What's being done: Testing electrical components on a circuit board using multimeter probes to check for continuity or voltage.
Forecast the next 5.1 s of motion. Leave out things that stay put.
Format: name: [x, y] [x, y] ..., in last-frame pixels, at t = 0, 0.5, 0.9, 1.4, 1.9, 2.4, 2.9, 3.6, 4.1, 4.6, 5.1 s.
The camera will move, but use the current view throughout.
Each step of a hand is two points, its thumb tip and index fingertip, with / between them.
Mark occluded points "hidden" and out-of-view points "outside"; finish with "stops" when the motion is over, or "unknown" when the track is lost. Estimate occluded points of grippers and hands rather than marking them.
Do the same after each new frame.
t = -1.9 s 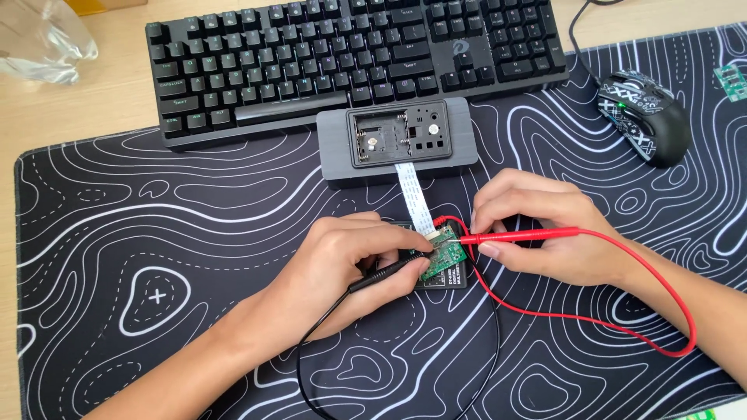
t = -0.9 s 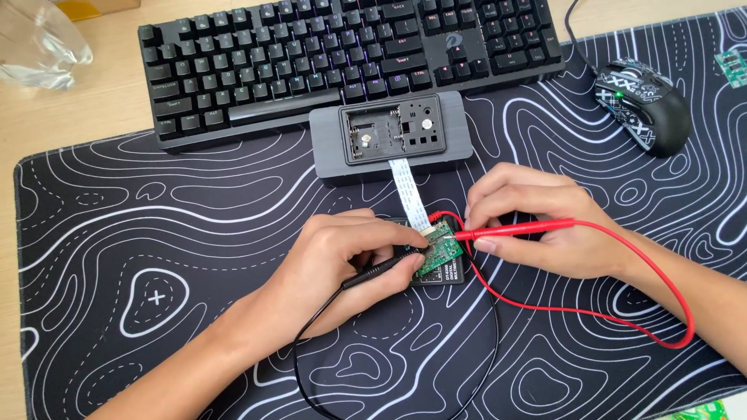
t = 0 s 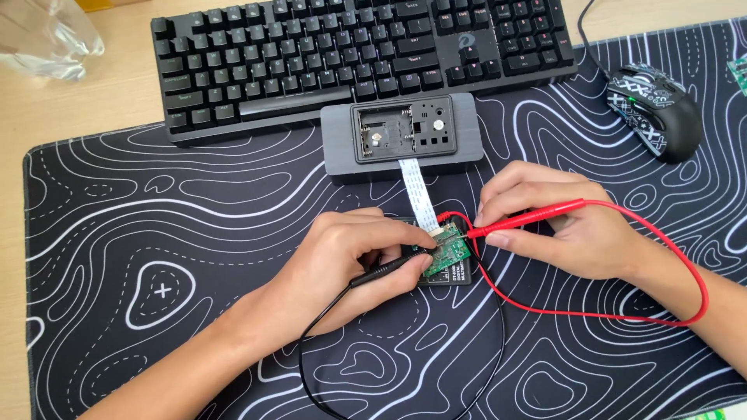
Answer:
red multimeter probe: [524, 218] [520, 221] [525, 232] [524, 231] [523, 229] [521, 231] [523, 226] [524, 227] [526, 230] [531, 224] [523, 250]
left hand: [427, 264]/[438, 250] [426, 264]/[437, 251] [429, 261]/[438, 248] [427, 264]/[436, 248] [428, 263]/[437, 248] [430, 263]/[438, 248] [433, 263]/[440, 248] [431, 266]/[429, 261] [426, 268]/[422, 270] [420, 268]/[427, 257] [417, 267]/[413, 265]
right hand: [488, 237]/[477, 228] [486, 239]/[474, 229] [486, 247]/[481, 235] [485, 249]/[478, 239] [485, 246]/[476, 239] [484, 247]/[474, 236] [485, 238]/[475, 231] [487, 243]/[477, 233] [486, 246]/[479, 234] [493, 241]/[484, 232] [484, 261]/[471, 251]

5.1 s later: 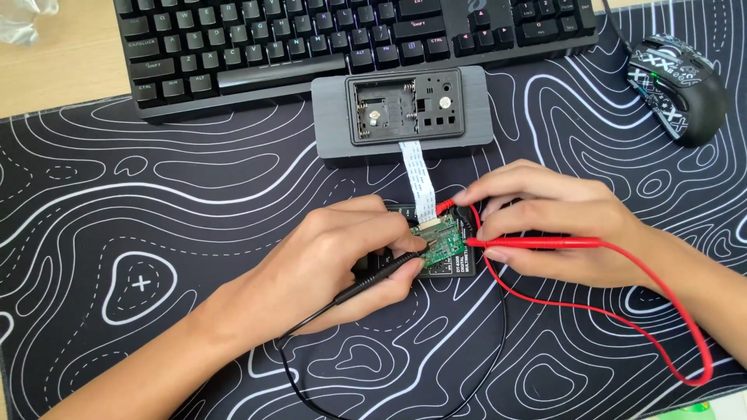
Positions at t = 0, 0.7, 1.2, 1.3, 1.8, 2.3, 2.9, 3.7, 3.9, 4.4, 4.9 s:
red multimeter probe: [533, 243] [525, 224] [539, 207] [543, 200] [539, 202] [540, 197] [537, 200] [535, 199] [544, 189] [534, 207] [543, 194]
black multimeter probe: [375, 278] [375, 282] [390, 281] [398, 281] [398, 270] [385, 256] stops
green circuit board with ribbon cable: [439, 239] [437, 240] [452, 231] [457, 226] [460, 226] [455, 220] stops
left hand: [420, 263]/[414, 259] [422, 267]/[417, 255] [436, 258]/[434, 247] [441, 255]/[439, 242] [445, 251]/[447, 237] [429, 236]/[427, 228] stops
right hand: [491, 253]/[477, 243] [485, 242]/[471, 227] [496, 224]/[486, 210] [500, 219]/[489, 206] [494, 217]/[485, 201] [496, 210]/[488, 198] [493, 212]/[482, 203] [491, 213]/[480, 208] [499, 204]/[492, 198] [487, 220]/[478, 214] [498, 207]/[492, 199]

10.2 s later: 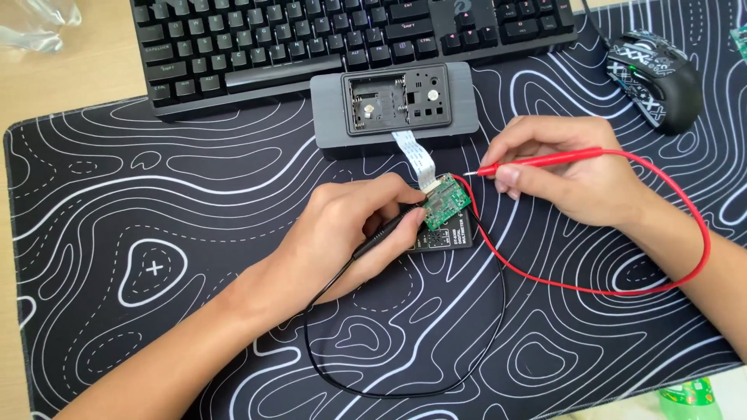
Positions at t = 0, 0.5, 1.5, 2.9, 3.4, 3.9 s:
red multimeter probe: [539, 161] [522, 181] stops
right hand: [496, 177]/[486, 165] [483, 199]/[471, 186] [482, 195]/[471, 182] [482, 195]/[472, 177] [483, 197]/[476, 190] [482, 194]/[476, 186]

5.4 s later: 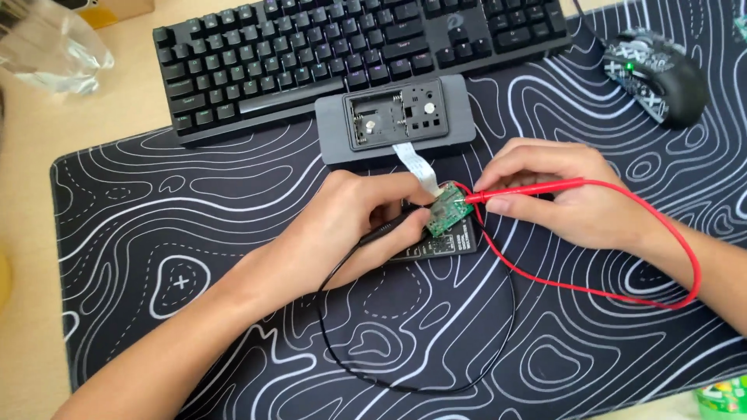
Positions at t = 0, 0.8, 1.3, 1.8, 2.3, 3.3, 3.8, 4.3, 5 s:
red multimeter probe: [524, 190] [523, 187] [526, 194] [519, 207] [525, 195] [523, 192] [529, 190] stops
black multimeter probe: [386, 228] [383, 237] [386, 239] [387, 236] [384, 237] [385, 237] [388, 239] [388, 240] [382, 249]
left hand: [428, 216]/[435, 214] [426, 220]/[425, 226] [426, 221]/[429, 222] [425, 220]/[424, 222] [426, 220]/[424, 219] [423, 220]/[424, 220] [424, 219]/[422, 222] [422, 220]/[420, 223] [416, 228]/[413, 224]
right hand: [489, 205]/[477, 190] [483, 202]/[472, 194] [484, 211]/[474, 207] [480, 226]/[469, 220] [485, 214]/[474, 206] [483, 206]/[471, 196] stops

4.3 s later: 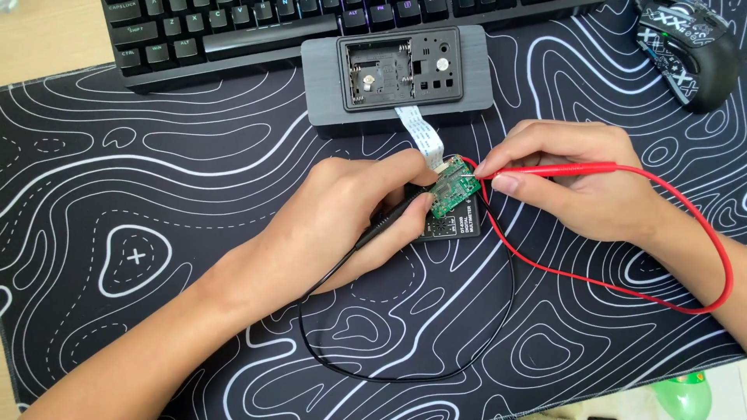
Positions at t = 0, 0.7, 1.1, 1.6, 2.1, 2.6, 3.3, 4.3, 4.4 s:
red multimeter probe: [545, 170] [547, 171] [539, 172] [543, 165] [542, 165] [542, 163] [541, 164] [539, 150] [530, 160]
left hand: [430, 201]/[427, 204] [421, 209]/[417, 204] [427, 205]/[417, 215] [429, 204]/[416, 216] [438, 199]/[442, 191] [436, 199]/[439, 194] stops
right hand: [496, 176]/[482, 172] [494, 181]/[482, 172] [490, 186]/[482, 168] [491, 181]/[483, 166] [491, 178]/[482, 166] [493, 174]/[484, 164] [489, 179]/[483, 164] [495, 166]/[492, 149] [488, 175]/[483, 161]

